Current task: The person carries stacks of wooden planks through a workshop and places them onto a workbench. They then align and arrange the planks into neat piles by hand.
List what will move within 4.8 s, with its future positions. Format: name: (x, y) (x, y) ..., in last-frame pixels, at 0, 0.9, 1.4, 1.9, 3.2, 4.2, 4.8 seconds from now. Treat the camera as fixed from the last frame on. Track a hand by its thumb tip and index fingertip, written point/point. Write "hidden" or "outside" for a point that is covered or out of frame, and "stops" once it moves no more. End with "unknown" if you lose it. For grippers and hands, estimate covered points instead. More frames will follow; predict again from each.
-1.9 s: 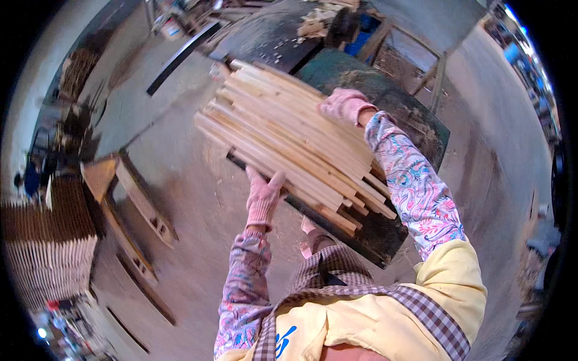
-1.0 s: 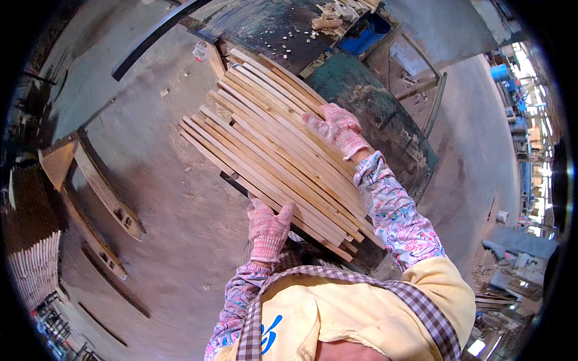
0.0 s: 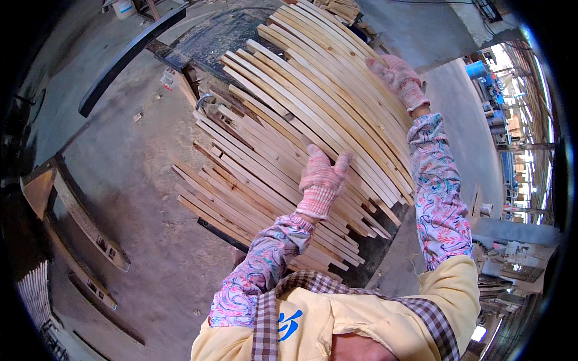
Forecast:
bundle of wooden planks: (330, 99) (320, 108) (324, 108) (322, 116) (315, 113) (326, 114) (316, 117)
left hand: (346, 156)/(317, 156) (347, 161)/(328, 152) (343, 167)/(338, 155) (326, 137)/(315, 109) (267, 51)/(262, 44) (292, 79)/(296, 71) (231, 75)/(231, 69)
right hand: (372, 63)/(374, 64) (343, 82)/(347, 86) (343, 82)/(346, 86) (341, 87)/(342, 91) (346, 81)/(346, 92) (349, 97)/(349, 98) (353, 97)/(352, 99)

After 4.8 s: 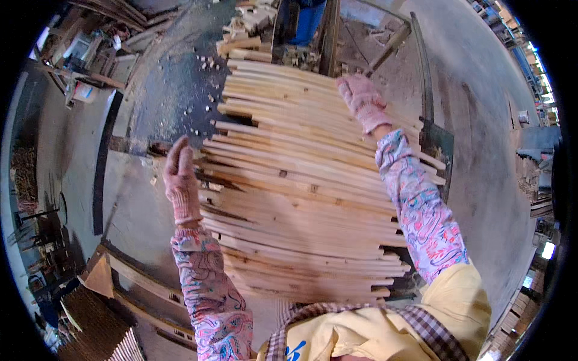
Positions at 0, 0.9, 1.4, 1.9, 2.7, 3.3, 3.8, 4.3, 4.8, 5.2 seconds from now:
bundle of wooden planks: (307, 126) (313, 127) (315, 124) (328, 128) (310, 122) (314, 124) (311, 124) (310, 125) (318, 122) (315, 117)
left hand: (186, 149)/(184, 138) (236, 136)/(239, 119) (232, 136)/(235, 111) (238, 132)/(238, 122) (231, 143)/(235, 122) (229, 143)/(236, 123) (223, 142)/(230, 119) (226, 140)/(228, 114) (150, 229)/(142, 207) (195, 286)/(188, 276)
right hand: (338, 83)/(340, 82) (400, 172)/(401, 153) (426, 173)/(432, 158) (423, 166)/(427, 147) (434, 166)/(436, 166) (441, 172)/(451, 164) (444, 170)/(457, 163) (437, 171)/(449, 162) (368, 69)/(374, 52) (335, 75)/(337, 55)

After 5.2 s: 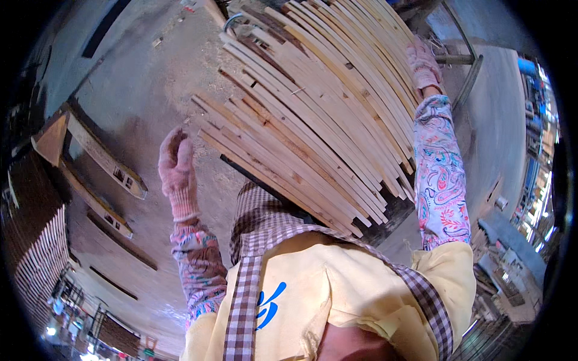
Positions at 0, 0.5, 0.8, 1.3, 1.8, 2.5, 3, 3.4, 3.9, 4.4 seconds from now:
bundle of wooden planks: (366, 59) (366, 57) (367, 60) (360, 60) (369, 59) (357, 49) (366, 58) (367, 61) (365, 59) (368, 53)
bundle of wooden planks: (294, 140) (299, 134) (302, 131) (296, 133) (298, 135) stops
dark green sliding saw table: (366, 140) (366, 140) (366, 140) (366, 140) (366, 140) (366, 140) (366, 140) (366, 140) (366, 140) (377, 137)
left hand: (184, 142)/(177, 131) (213, 140)/(212, 132) (214, 131)/(217, 124) (224, 128)/(222, 126) (226, 126)/(227, 120) (173, 127)/(178, 122) (180, 17)/(182, 18) (179, 17)/(183, 17) (160, 21)/(159, 21) (117, 145)/(114, 135)
right hand: (405, 43)/(414, 33) (406, 43)/(417, 35) (405, 40)/(416, 36) (403, 40)/(415, 36) (407, 40)/(416, 37) (400, 46)/(413, 41) (409, 49)/(415, 46) (405, 52)/(416, 53) (403, 51)/(414, 51) (404, 45)/(412, 44)

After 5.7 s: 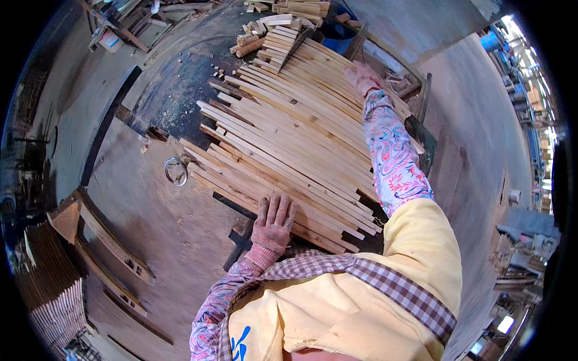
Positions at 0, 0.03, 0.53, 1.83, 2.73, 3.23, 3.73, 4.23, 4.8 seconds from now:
bundle of wooden planks: (321, 95) (324, 92) (326, 89) (333, 95) (335, 94) (335, 95) (329, 94) (325, 96) (352, 109)
bundle of wooden planks: (284, 176) (285, 172) (285, 170) (290, 180) (288, 177) (289, 177) (290, 182) (285, 183) (299, 190)
dark green sliding saw table: (343, 162) (343, 162) (352, 163) (347, 173) (343, 171) (350, 171) (350, 170) (346, 168) (358, 178)
left hand: (290, 236)/(294, 204) (292, 237)/(294, 204) (293, 236)/(298, 203) (284, 221)/(297, 201) (293, 234)/(302, 198) (291, 229)/(299, 200) (290, 237)/(298, 206) (293, 242)/(292, 209) (182, 192)/(184, 185)
right hand: (346, 69)/(356, 61) (346, 68)/(357, 61) (349, 68)/(360, 59) (349, 55)/(361, 46) (361, 53)/(374, 45) (359, 56)/(371, 51) (351, 69)/(361, 61) (344, 72)/(356, 63) (366, 83)/(372, 76)

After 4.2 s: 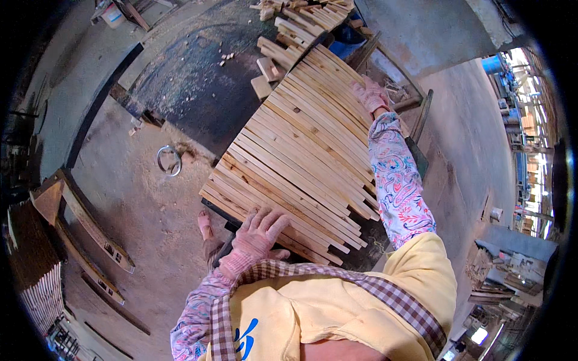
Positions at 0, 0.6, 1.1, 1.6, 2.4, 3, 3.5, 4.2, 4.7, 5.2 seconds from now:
bundle of wooden planks: (330, 104) (354, 120) (358, 119) (353, 112) (342, 118) (337, 116) (345, 122) stops
bundle of wooden planks: (280, 190) (293, 198) (293, 198) (293, 198) (293, 198) (293, 198) (293, 198) (293, 197) (288, 199) (298, 177)
dark green sliding saw table: (343, 180) (352, 192) stops
left hand: (283, 252)/(286, 218) (172, 188)/(175, 180) (185, 197)/(191, 196) (188, 192)/(194, 190) (182, 90)/(190, 90) (159, 172)/(158, 170) (237, 225)/(235, 191) (228, 155)/(226, 140) (234, 144)/(235, 134) (255, 154)/(248, 136)
right hand: (352, 82)/(365, 75) (374, 96)/(379, 89) (379, 96)/(382, 88) (373, 91)/(380, 93) (369, 103)/(380, 104) (377, 120)/(391, 110) (378, 259)/(386, 254) (358, 225)/(366, 215) (366, 225)/(376, 217) (358, 209)/(365, 192)

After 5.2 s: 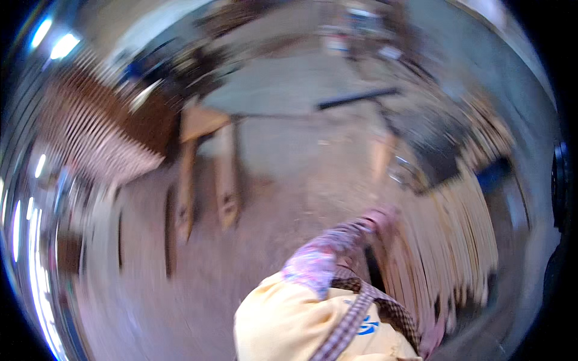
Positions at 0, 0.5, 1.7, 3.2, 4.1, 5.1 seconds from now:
bundle of wooden planks: (411, 257) (417, 255) (403, 266) (393, 269) (389, 278) (395, 270)
left hand: (397, 222)/(399, 208) (384, 263)/(400, 235) (430, 199)/(416, 208) (398, 199)/(414, 202) (383, 216)/(392, 212) (409, 246)/(421, 237)
right hand: (434, 300)/(446, 292) (444, 280)/(455, 270) (380, 288)/(379, 285) (369, 264)/(366, 270) (364, 288)/(366, 291) (379, 277)/(374, 296)

